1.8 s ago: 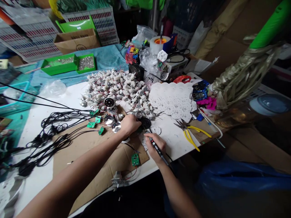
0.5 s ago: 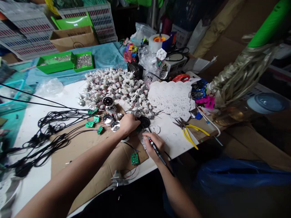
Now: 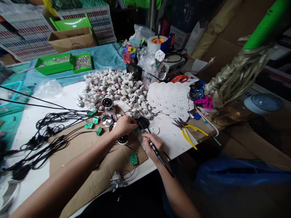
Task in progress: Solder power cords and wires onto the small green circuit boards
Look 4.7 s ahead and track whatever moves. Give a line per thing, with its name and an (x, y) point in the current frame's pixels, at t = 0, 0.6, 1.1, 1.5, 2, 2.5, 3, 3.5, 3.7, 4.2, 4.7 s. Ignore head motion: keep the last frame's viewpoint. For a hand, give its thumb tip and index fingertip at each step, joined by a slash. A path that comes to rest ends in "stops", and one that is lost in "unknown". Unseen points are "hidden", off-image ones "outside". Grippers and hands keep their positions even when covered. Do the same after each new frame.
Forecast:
soldering iron: (154, 147) (152, 155) (125, 157) (124, 157) (123, 157) (115, 167) (112, 170) (122, 165) (120, 167) (121, 172) (123, 169)
small green circuit board: (137, 131) (119, 162) (107, 159) (106, 158) (112, 157) (111, 158) (110, 155) (108, 152) (107, 151) (109, 152) (114, 150)
black power cord: (93, 165) (66, 177) (49, 186) (51, 183) (57, 179) (56, 179) (57, 180) (53, 181) (52, 182) (54, 184) (54, 184)
left hand: (135, 125)/(136, 126) (115, 155)/(114, 160) (103, 157)/(103, 160) (104, 155)/(103, 158) (109, 155)/(110, 156) (108, 156)/(109, 159) (109, 160)/(109, 163) (103, 159)/(104, 162) (103, 156)/(103, 159) (105, 158)/(107, 159) (110, 158)/(111, 157)
right hand: (146, 138)/(142, 136) (145, 146)/(141, 143) (118, 154)/(114, 143) (120, 151)/(115, 141) (120, 149)/(116, 140) (114, 158)/(106, 152) (114, 161)/(102, 157) (122, 156)/(112, 154) (120, 157)/(110, 157) (117, 162)/(110, 162) (117, 163)/(113, 160)

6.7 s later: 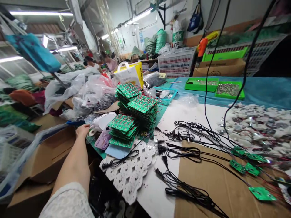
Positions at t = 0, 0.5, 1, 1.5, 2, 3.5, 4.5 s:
pink toothbrush: hidden (86, 122) (161, 160) hidden outside outside outside
left hand: (92, 126)/(92, 126) (81, 128)/(81, 130) (156, 182)/(156, 180) unknown

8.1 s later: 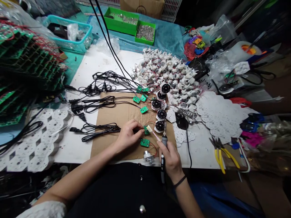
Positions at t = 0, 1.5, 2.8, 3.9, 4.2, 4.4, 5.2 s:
soldering iron: (163, 156) (165, 155) (199, 155) (198, 151) (191, 158) (162, 150) (152, 141)
pink toothbrush: (155, 135) hidden (70, 129) stops
left hand: (142, 129)/(141, 130) (118, 119)/(118, 117) (145, 133)/(141, 133) (143, 133)/(141, 134) (144, 132)/(142, 132) (144, 130)/(142, 131) (141, 133)/(141, 133)
right hand: (163, 147)/(156, 139) (158, 148)/(156, 142) (192, 141)/(189, 135) (192, 137)/(188, 132) (180, 146)/(182, 139) (158, 139)/(154, 131) (150, 133)/(146, 125)

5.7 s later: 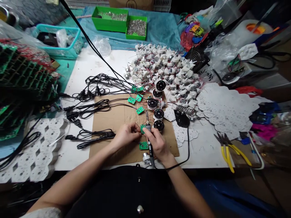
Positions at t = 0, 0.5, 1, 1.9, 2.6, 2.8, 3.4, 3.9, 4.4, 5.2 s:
soldering iron: (150, 143) (150, 143) (167, 164) (166, 165) (163, 164) (163, 164) (166, 165) (170, 164) (178, 162) (162, 169)
small green circuit board: (142, 128) (143, 129) (144, 129) (144, 129) (144, 129) (144, 129) (144, 129) (144, 129) (142, 129) (142, 120)
black power cord: (95, 134) (96, 135) (95, 134) (97, 133) (97, 133) (97, 134) (98, 134) (97, 134) (86, 136) (85, 133)
black power cord: (92, 141) (92, 141) (92, 141) (92, 141) (92, 141) (92, 141) (92, 141) (92, 141) (92, 141) (82, 139)
left hand: (139, 134)/(139, 133) (141, 135)/(141, 131) (141, 135)/(141, 131) (141, 135)/(140, 130) (141, 135)/(141, 130) (141, 135)/(141, 130) (141, 135)/(141, 130) (141, 136)/(141, 130) (124, 134)/(123, 136) (127, 121)/(127, 124)
right hand: (149, 135)/(142, 128) (149, 136)/(142, 128) (157, 155)/(153, 149) (157, 155)/(153, 150) (154, 154)/(150, 150) (154, 154)/(150, 150) (157, 154)/(153, 151) (160, 155)/(159, 148) (167, 150)/(169, 145) (146, 169)/(156, 152)

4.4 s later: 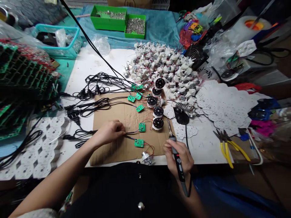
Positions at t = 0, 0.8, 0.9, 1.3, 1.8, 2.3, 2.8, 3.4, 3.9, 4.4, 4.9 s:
soldering iron: (177, 157) (162, 164) (161, 164) (157, 164) (163, 153) (164, 147) (165, 145) (175, 161) (167, 174) (165, 170) (165, 170)
small green circuit board: (142, 127) (142, 118) (145, 117) stops
small green circuit board: (139, 143) (138, 142) (142, 140) (140, 138) (143, 137) (143, 132) (147, 139) (148, 139) (148, 137) stops
black power cord: (87, 133) (86, 130) (86, 131) (100, 128) (102, 129) (102, 128) (102, 132) stops
black power cord: (83, 142) (84, 134) (84, 135) (97, 135) (97, 135) (98, 134) (101, 146) (93, 148) stops
silver and white motor: (147, 159) (147, 161) (148, 161) (148, 160) (158, 148) (159, 141) (162, 140) (165, 140) stops
left hand: (124, 132)/(123, 133) (127, 119)/(127, 121) (129, 121)/(129, 121) (102, 125)/(102, 125) (99, 125)/(98, 127) (97, 125)/(98, 126) (91, 141)/(98, 145) (142, 138)/(141, 140) stops
right hand: (167, 147)/(168, 142) (146, 165)/(156, 148) (144, 169)/(155, 149) (144, 162)/(152, 151) (155, 148)/(157, 140) (159, 143)/(157, 134) (163, 142)/(157, 133) (164, 154)/(165, 146) (159, 167)/(155, 164) (159, 164)/(154, 161) (159, 163)/(154, 160)

